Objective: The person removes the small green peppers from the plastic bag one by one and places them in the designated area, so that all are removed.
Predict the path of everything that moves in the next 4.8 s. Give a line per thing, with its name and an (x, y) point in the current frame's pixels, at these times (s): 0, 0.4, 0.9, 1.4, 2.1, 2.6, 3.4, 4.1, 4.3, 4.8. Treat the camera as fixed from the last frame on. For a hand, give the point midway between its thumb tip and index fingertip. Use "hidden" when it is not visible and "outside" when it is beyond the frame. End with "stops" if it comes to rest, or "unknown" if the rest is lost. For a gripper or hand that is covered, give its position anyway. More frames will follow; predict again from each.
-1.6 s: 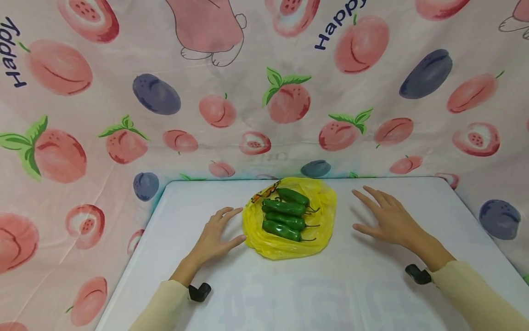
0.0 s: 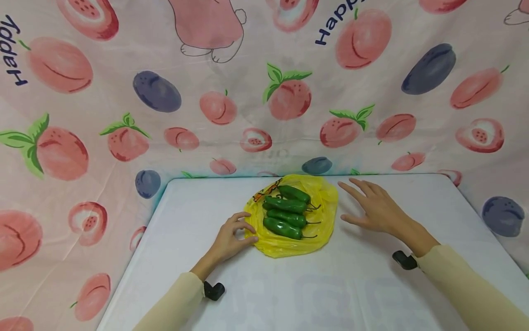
right hand: (342, 201) (335, 198) (322, 193) (315, 192) (303, 188) (290, 190) (283, 205) (284, 207) (284, 207) (287, 200)

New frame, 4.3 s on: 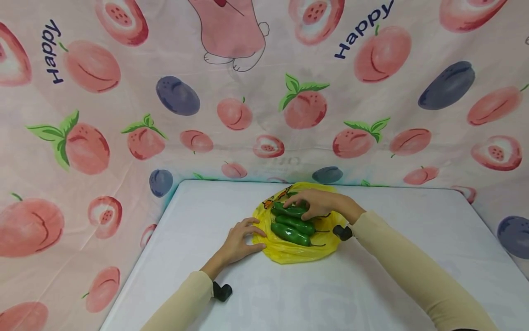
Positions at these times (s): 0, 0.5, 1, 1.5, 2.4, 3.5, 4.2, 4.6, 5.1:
small green pepper: (293, 210) (296, 203) (302, 201) (310, 194) (329, 189) (359, 192) (363, 197) stops
right hand: (294, 213) (297, 207) (302, 202) (310, 197) (330, 190) (357, 191) (361, 195) stops

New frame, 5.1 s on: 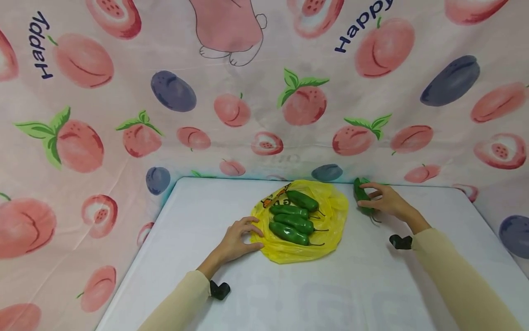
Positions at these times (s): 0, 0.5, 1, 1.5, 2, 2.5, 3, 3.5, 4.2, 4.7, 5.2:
right hand: (359, 195) (359, 195) (359, 196) (361, 196) (359, 191) (357, 185) (350, 184) (344, 184) (335, 185) (326, 183) (316, 183)

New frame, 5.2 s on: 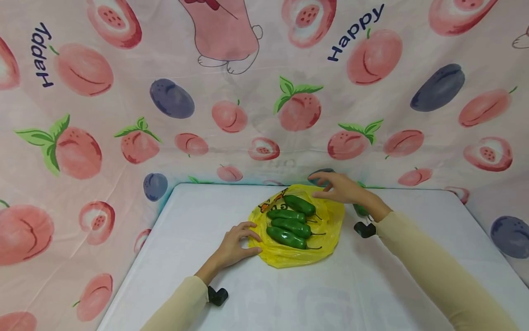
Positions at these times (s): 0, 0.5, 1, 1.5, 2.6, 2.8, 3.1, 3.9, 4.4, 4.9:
right hand: (312, 187) (304, 189) (300, 192) (297, 197) (296, 204) (296, 205) unknown

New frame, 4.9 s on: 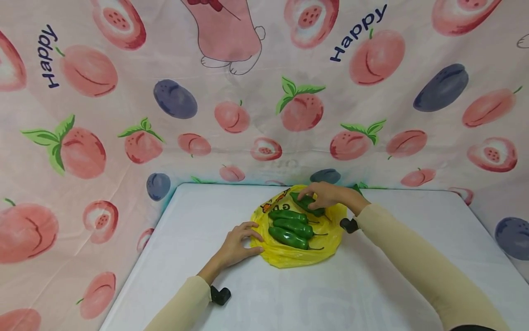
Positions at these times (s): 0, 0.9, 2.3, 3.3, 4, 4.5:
small green pepper: (308, 203) (312, 201) (315, 194) (344, 195) (368, 196) (377, 196)
right hand: (304, 204) (308, 202) (314, 194) (342, 195) (366, 195) (375, 195)

